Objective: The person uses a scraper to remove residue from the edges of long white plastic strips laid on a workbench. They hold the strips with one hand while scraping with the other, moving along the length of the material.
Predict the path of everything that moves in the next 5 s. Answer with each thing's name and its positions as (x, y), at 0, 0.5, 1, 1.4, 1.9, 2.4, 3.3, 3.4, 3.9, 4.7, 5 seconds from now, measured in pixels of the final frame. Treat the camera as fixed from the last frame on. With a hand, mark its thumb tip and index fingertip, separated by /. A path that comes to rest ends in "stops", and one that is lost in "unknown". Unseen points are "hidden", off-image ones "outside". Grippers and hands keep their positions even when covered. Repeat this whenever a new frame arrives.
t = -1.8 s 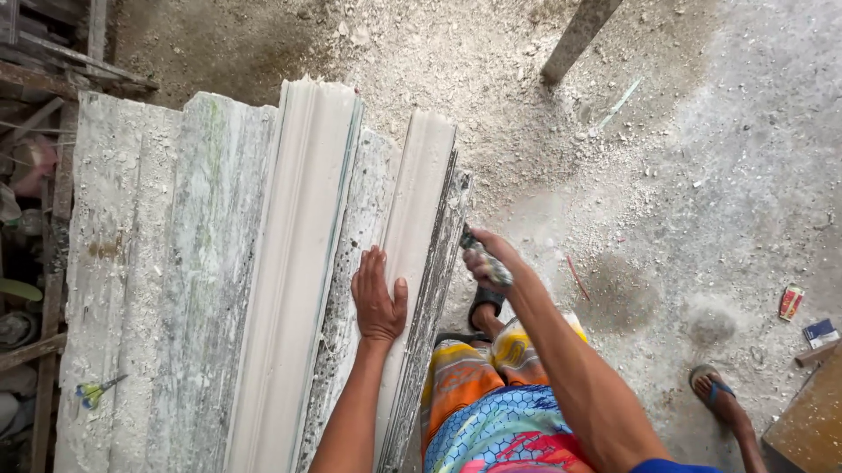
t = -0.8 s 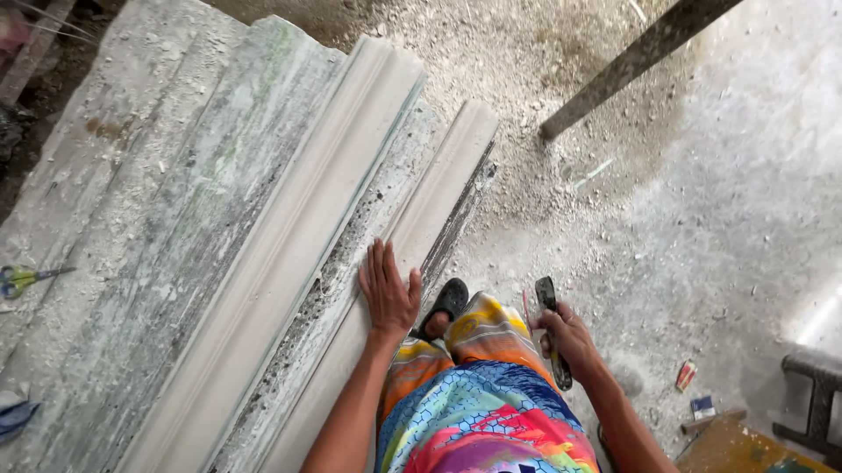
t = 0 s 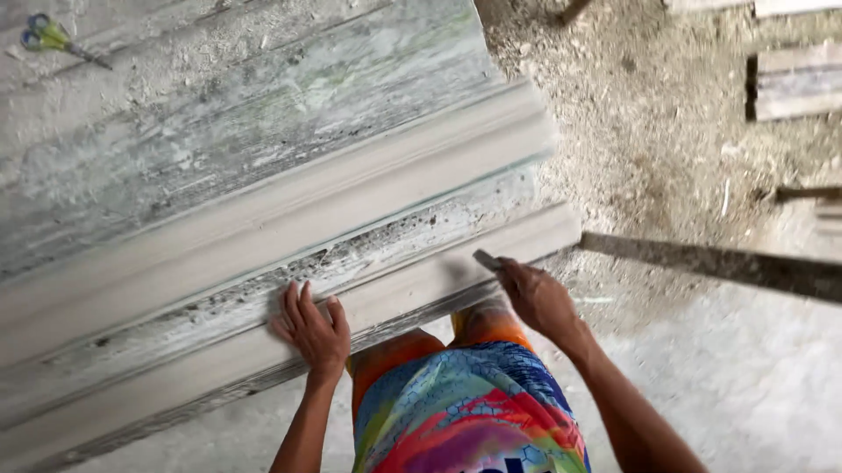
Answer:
metal scraper with dark and yellow handle: (505, 272) (526, 210) (548, 204) (556, 187) (583, 184) (469, 214) (462, 231) (462, 233) (458, 241) (392, 244) (401, 248)
left hand: (332, 298)/(307, 284) (331, 284)/(294, 282) (329, 291)/(292, 289) (333, 290)/(296, 289) (331, 287)/(295, 286) (324, 288)/(288, 287) (334, 296)/(300, 289) (331, 292)/(294, 288) (429, 273)/(405, 238) (380, 259)/(394, 244) (394, 272)/(409, 248)
right hand: (502, 276)/(503, 266) (490, 222)/(498, 210) (516, 224)/(527, 211) (525, 202)/(543, 194) (571, 193)/(574, 185) (490, 218)/(472, 211) (498, 151)/(493, 174) (498, 148)/(493, 168) (460, 228)/(457, 234) (552, 325)/(551, 326) (554, 338)/(554, 338)

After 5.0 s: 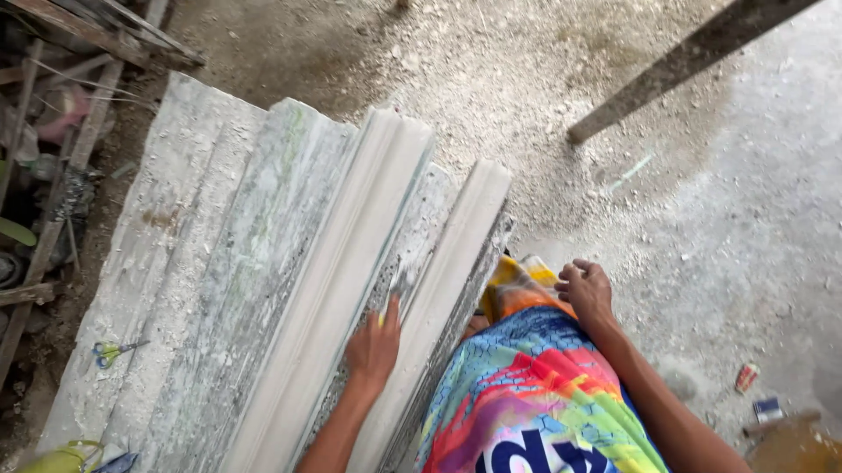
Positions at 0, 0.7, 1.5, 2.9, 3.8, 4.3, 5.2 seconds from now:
metal scraper with dark and yellow handle: (388, 305) (405, 280) (435, 211) (430, 226) (483, 182) (447, 216) (422, 240)
left hand: (398, 325)/(394, 300) (403, 296)/(412, 265) (430, 237)/(433, 207) (432, 252)/(430, 222) (507, 223)/(473, 196) (371, 395)/(361, 428) (371, 419)/(378, 457)
right hand: (567, 267)/(573, 263) (590, 267)/(587, 265) (587, 263)/(588, 259) (585, 247)/(584, 246) (477, 189)/(492, 215) (452, 217)/(448, 214) (424, 244)/(423, 232)

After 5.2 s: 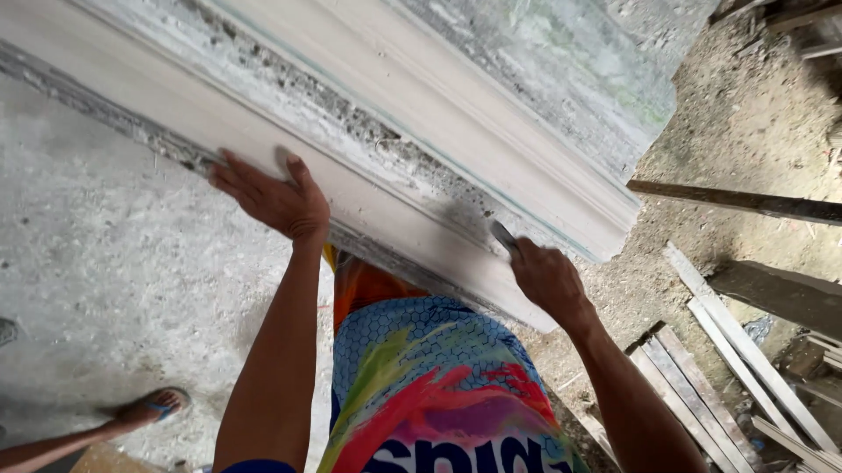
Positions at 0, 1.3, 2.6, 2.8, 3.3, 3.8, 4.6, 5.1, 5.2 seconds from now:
metal scraper with dark and yellow handle: (516, 250) (443, 204) (461, 205) (432, 183) (513, 244) (500, 252) (494, 247) (312, 129) (374, 164)
right hand: (514, 254)/(522, 251) (439, 214)/(407, 191) (460, 223)/(436, 200) (429, 195)/(425, 173) (492, 243)/(485, 229) (484, 252)/(479, 237) (485, 251)/(482, 232) (281, 127)/(290, 115) (340, 162)/(343, 152)

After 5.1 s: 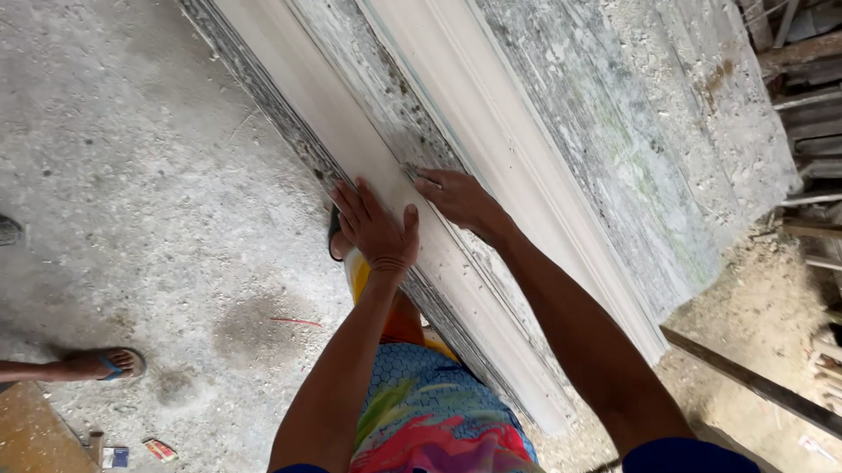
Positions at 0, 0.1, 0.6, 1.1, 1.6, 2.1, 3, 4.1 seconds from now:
metal scraper with dark and yellow handle: (434, 184) (469, 229) (458, 213) (558, 348) (574, 379) (443, 203) (412, 148) (460, 233)
left hand: (413, 203)/(354, 178) (413, 204)/(353, 179) (413, 201)/(353, 177) (414, 202)/(355, 178) (411, 202)/(351, 177) (412, 203)/(353, 179) (406, 203)/(354, 178) (283, 34)/outside
right hand: (415, 175)/(418, 164) (446, 219)/(443, 208) (430, 195)/(427, 185) (535, 306)/(536, 332) (550, 356)/(540, 345) (423, 196)/(424, 181) (382, 136)/(383, 124) (447, 229)/(451, 212)

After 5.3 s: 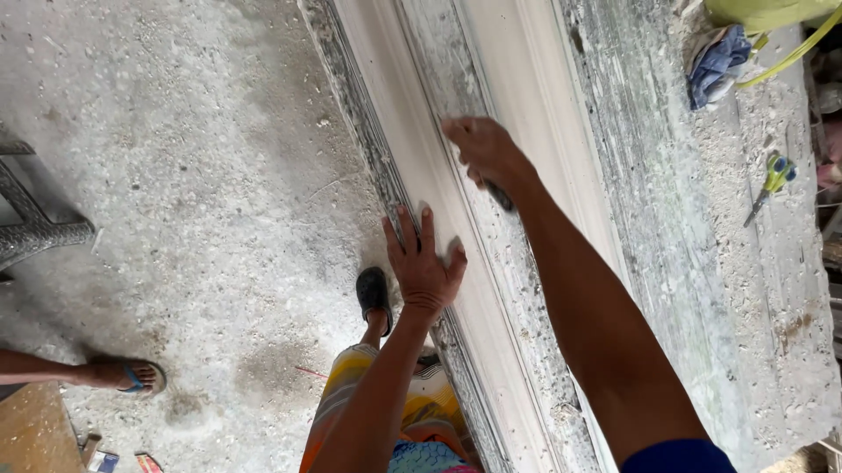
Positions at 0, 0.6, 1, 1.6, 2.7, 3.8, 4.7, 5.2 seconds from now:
metal scraper with dark and yellow handle: (484, 177) (544, 397) (489, 191) (500, 241) (493, 255) outside outside outside
left hand: (461, 247)/(424, 209) (461, 241)/(427, 206) (464, 244)/(422, 202) (362, 142)/(358, 129) outside outside outside outside
right hand: (445, 122)/(449, 129) (528, 404)/(529, 384) (457, 165)/(459, 161) (482, 227)/(482, 221) (482, 248)/(489, 244) outside outside outside

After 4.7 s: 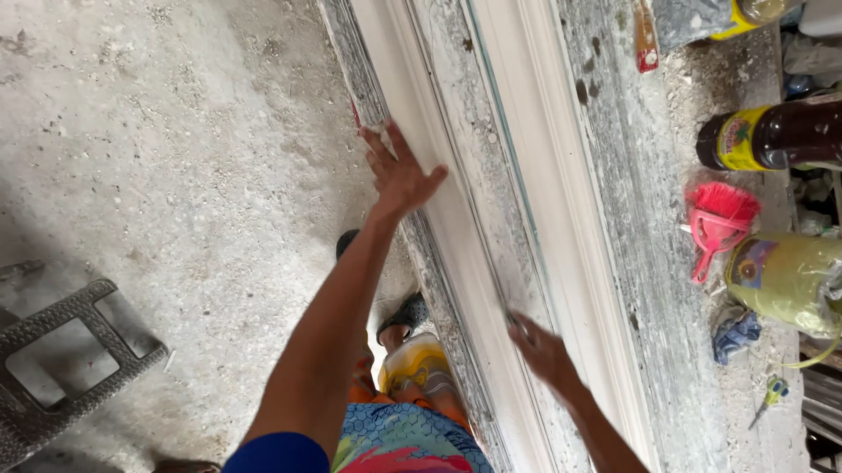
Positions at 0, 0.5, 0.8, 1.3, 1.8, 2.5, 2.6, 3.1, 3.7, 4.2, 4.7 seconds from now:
metal scraper with dark and yellow handle: (526, 335) (474, 128) (525, 325) (464, 113) (491, 215) outside (443, 26) outside (446, 98) outside outside
left hand: (441, 170)/(384, 123) (445, 174)/(382, 122) (447, 182)/(386, 124) (447, 180)/(385, 127) (448, 187)/(388, 135) (386, 121)/(344, 68) (363, 24)/outside outside outside outside outside
right hand: (514, 332)/(513, 314) (438, 88)/(448, 92) (509, 302)/(507, 295) (430, 60)/(437, 75) (473, 201)/(475, 190) outside outside/(418, 7) outside (428, 80)/(440, 84) outside outside

